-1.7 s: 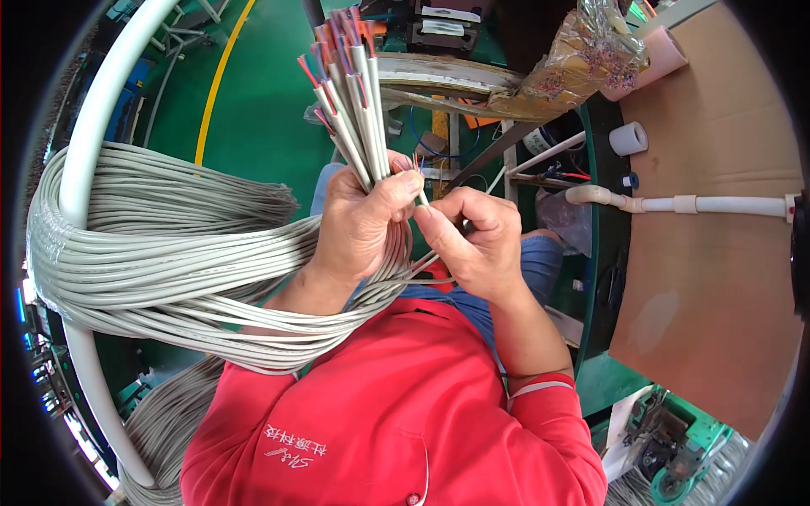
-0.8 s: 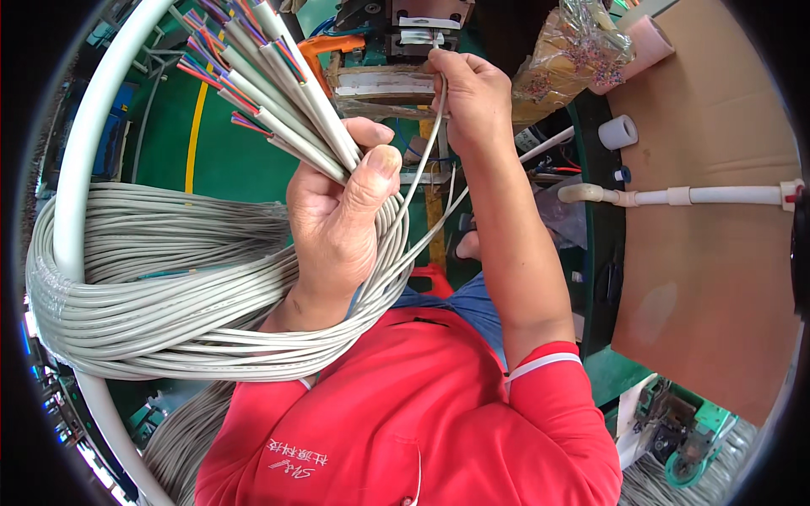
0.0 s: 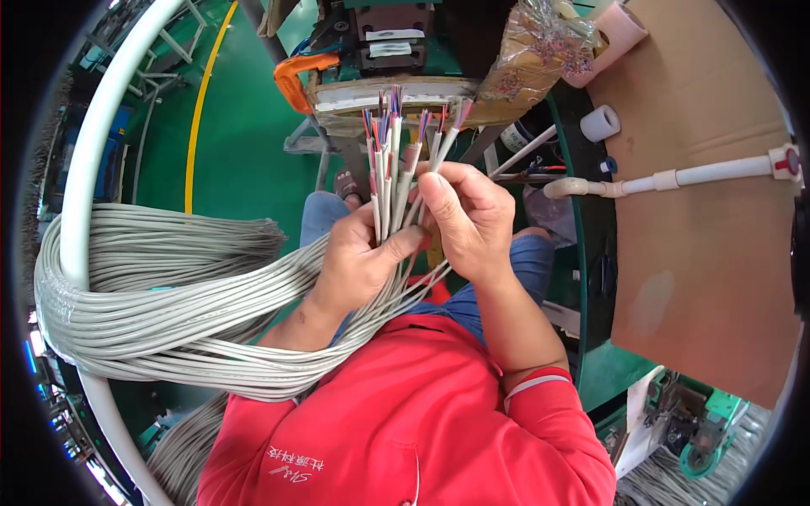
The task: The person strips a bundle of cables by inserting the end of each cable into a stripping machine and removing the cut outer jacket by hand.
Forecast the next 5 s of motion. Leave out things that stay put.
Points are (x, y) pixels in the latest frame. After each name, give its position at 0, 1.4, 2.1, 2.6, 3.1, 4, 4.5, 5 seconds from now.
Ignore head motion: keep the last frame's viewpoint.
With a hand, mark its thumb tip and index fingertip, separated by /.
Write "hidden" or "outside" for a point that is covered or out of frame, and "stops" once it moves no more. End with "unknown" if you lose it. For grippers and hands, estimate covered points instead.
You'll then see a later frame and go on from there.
grey cable: (434, 167) (419, 157) (420, 125) (420, 131) hidden hidden hidden hidden
grey cable: hidden hidden hidden hidden (425, 190) (399, 236) (431, 149) (423, 122)
left hand: (419, 228)/(412, 223) (345, 189)/(346, 183) (353, 191)/(358, 177) (363, 199)/(374, 184) (393, 216)/(395, 221) (389, 215)/(381, 213) (357, 198)/(358, 196) (364, 191)/(371, 177)
right hand: (429, 184)/(424, 171) (418, 166)/(425, 191) (403, 63)/(400, 81) (416, 146)/(418, 151) (425, 206)/(419, 205) (395, 249)/(403, 257) (428, 161)/(429, 180) (408, 72)/(408, 88)

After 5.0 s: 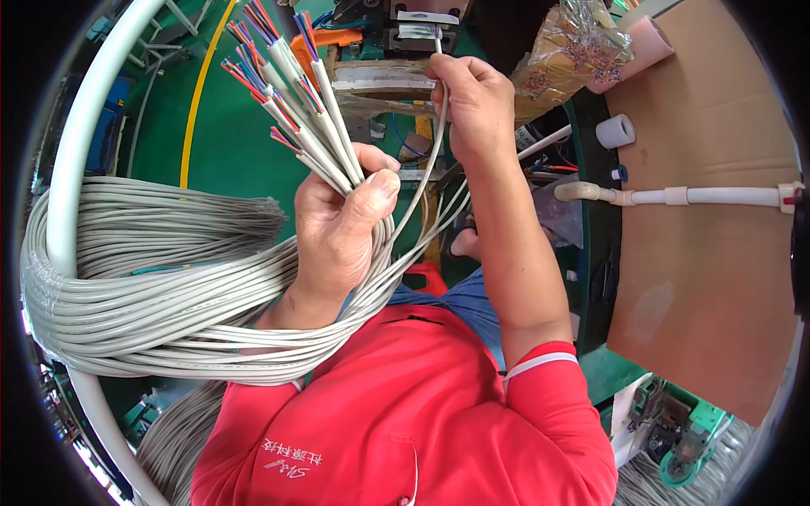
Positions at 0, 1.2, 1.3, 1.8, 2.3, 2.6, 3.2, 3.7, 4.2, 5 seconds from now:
grey cable: hidden (454, 174) (438, 204) (416, 227) (408, 219) (447, 120) (437, 109) (454, 143) hidden hidden
grey cable: hidden hidden hidden hidden hidden hidden hidden hidden (440, 181) (410, 230)
left hand: (384, 179)/(391, 164) (415, 200)/(411, 204) (408, 191)/(407, 191) (406, 203)/(403, 196) (381, 182)/(381, 183) (378, 185)/(380, 177) (380, 163)/(384, 147) (398, 194)/(394, 171) (394, 192)/(394, 188) (398, 206)/(392, 202)
right hand: (433, 59)/(431, 75) (455, 193)/(451, 198) (443, 216)/(448, 223) (419, 240)/(429, 246) (412, 234)/(418, 240) (445, 130)/(440, 150) (434, 54)/(426, 71) (448, 154)/(457, 144) (435, 197)/(421, 198) (413, 242)/(425, 246)

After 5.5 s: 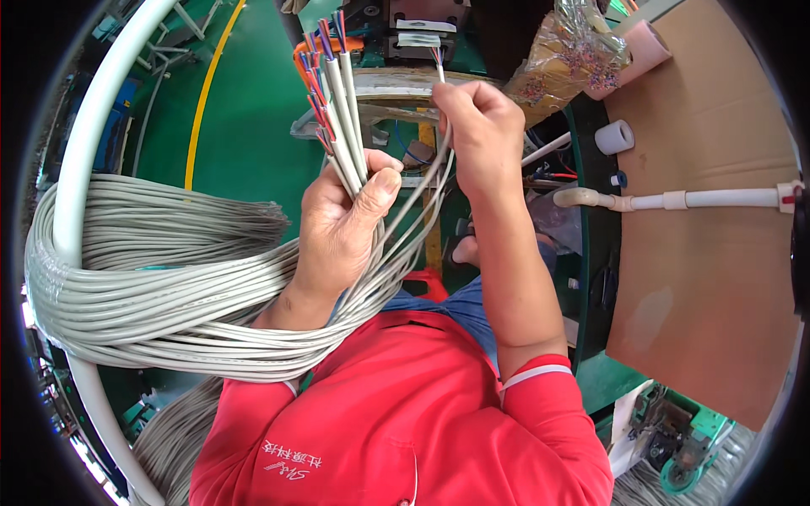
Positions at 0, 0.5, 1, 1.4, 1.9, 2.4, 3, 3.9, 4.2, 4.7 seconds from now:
grey cable: (448, 126) (430, 108) (443, 138) hidden hidden hidden hidden hidden hidden hidden
grey cable: hidden hidden hidden (452, 163) (415, 220) (435, 151) (436, 119) hidden hidden hidden
grey cable: hidden hidden hidden hidden hidden hidden hidden (434, 185) (415, 221) (407, 223)
left hand: (390, 176)/(394, 167) (384, 153)/(389, 143) (392, 186)/(396, 166) (389, 197)/(394, 187) (392, 194)/(384, 192) (387, 181)/(397, 169) (374, 169)/(385, 152) (396, 202)/(398, 202) (392, 195)/(389, 195) (391, 192)/(392, 195)
right hand: (441, 90)/(438, 112) (427, 59)/(429, 75) (440, 145)/(456, 132) (439, 185)/(436, 183) (414, 238)/(421, 243) (431, 163)/(436, 185) (431, 68)/(425, 87) (426, 202)/(424, 202) (419, 236)/(426, 243) (404, 240)/(415, 248)

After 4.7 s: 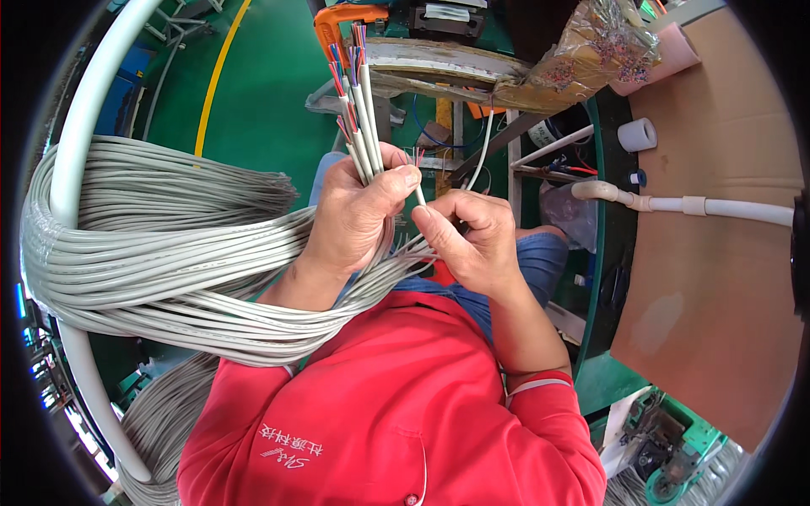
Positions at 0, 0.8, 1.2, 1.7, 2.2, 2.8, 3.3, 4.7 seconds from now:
grey cable: (421, 200) (462, 92) (461, 123) hidden hidden hidden hidden hidden
grey cable: hidden hidden hidden hidden (427, 194) (411, 203) (460, 77) hidden
left hand: (408, 165)/(408, 169) (402, 150)/(403, 139) (371, 139)/(399, 137) (421, 186)/(425, 172) (400, 165)/(405, 156) (402, 165)/(403, 163) (391, 159)/(395, 153) (419, 186)/(414, 183)
right hand: (418, 217)/(428, 227) (457, 40)/(450, 57) (458, 58)/(455, 82) (445, 155)/(463, 134) (431, 210)/(435, 214) (410, 222)/(419, 225) (456, 87)/(450, 111) (447, 153)/(431, 151)

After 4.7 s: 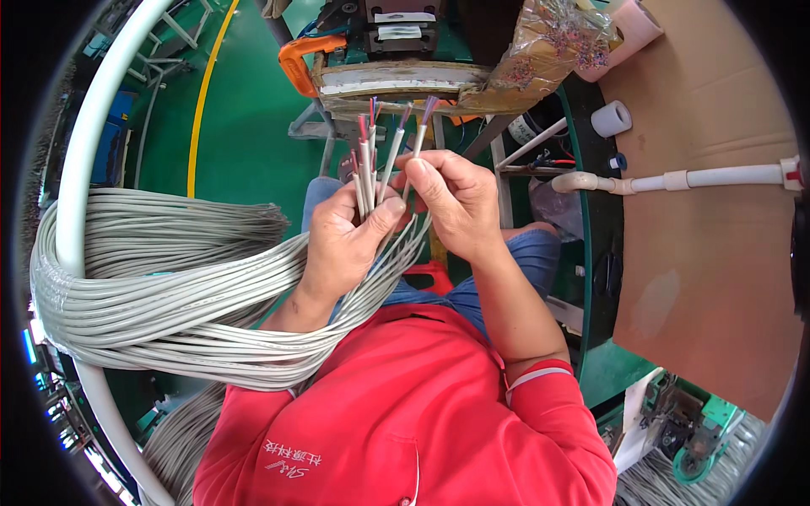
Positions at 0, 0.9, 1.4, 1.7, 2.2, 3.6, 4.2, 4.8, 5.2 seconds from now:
grey cable: (416, 152) (394, 217) (408, 202) (422, 84) (428, 106) hidden hidden hidden hidden
grey cable: hidden hidden hidden hidden hidden (403, 214) (400, 196) (427, 107) (428, 119)
left hand: (396, 202)/(392, 200) (381, 195)/(380, 193) (335, 164)/(333, 178) (374, 180)/(378, 187) (371, 162)/(376, 165) (384, 196)/(377, 197) (378, 176)/(380, 169) (370, 166)/(382, 159) (361, 163)/(378, 155)
right hand: (417, 168)/(403, 167) (397, 234)/(397, 236) (408, 214)/(414, 224) (425, 93)/(417, 118) (417, 51)/(408, 70) (409, 228)/(416, 235) (400, 207)/(405, 213) (414, 57)/(410, 73) (419, 64)/(418, 87)

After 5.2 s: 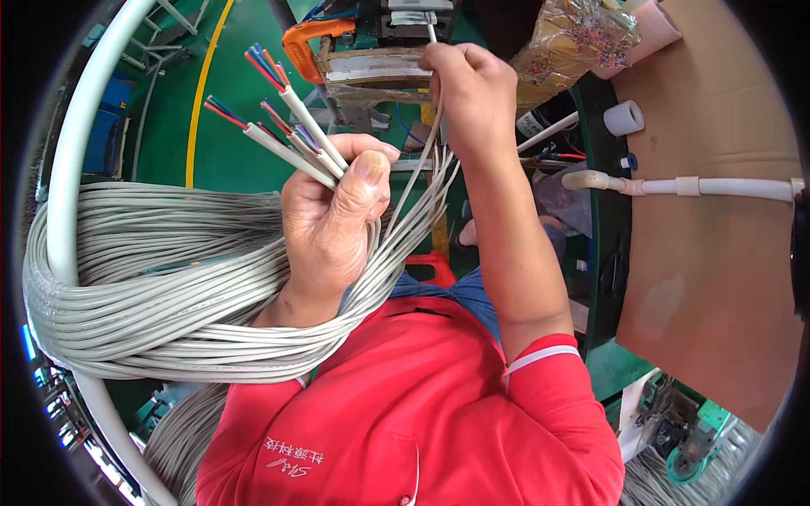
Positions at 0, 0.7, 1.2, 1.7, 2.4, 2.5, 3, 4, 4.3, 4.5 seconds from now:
grey cable: hidden (419, 163) (388, 210) (393, 199) (437, 100) (436, 100) (435, 123) (424, 170) hidden hidden
left hand: (372, 159)/(390, 149) (364, 175)/(370, 151) (361, 175)/(364, 181) (370, 171)/(376, 161) (361, 171)/(383, 157) (360, 171)/(382, 157) (360, 172)/(381, 160) (366, 186)/(374, 161) (398, 200)/(400, 183) (401, 205)/(405, 186)
right hand: (432, 54)/(429, 77) (412, 179)/(416, 177) (389, 227)/(394, 223) (392, 213)/(397, 215) (431, 49)/(425, 70) (429, 47)/(423, 67) (428, 65)/(427, 89) (422, 189)/(426, 177) (424, 185)/(425, 159) (410, 186)/(407, 171)

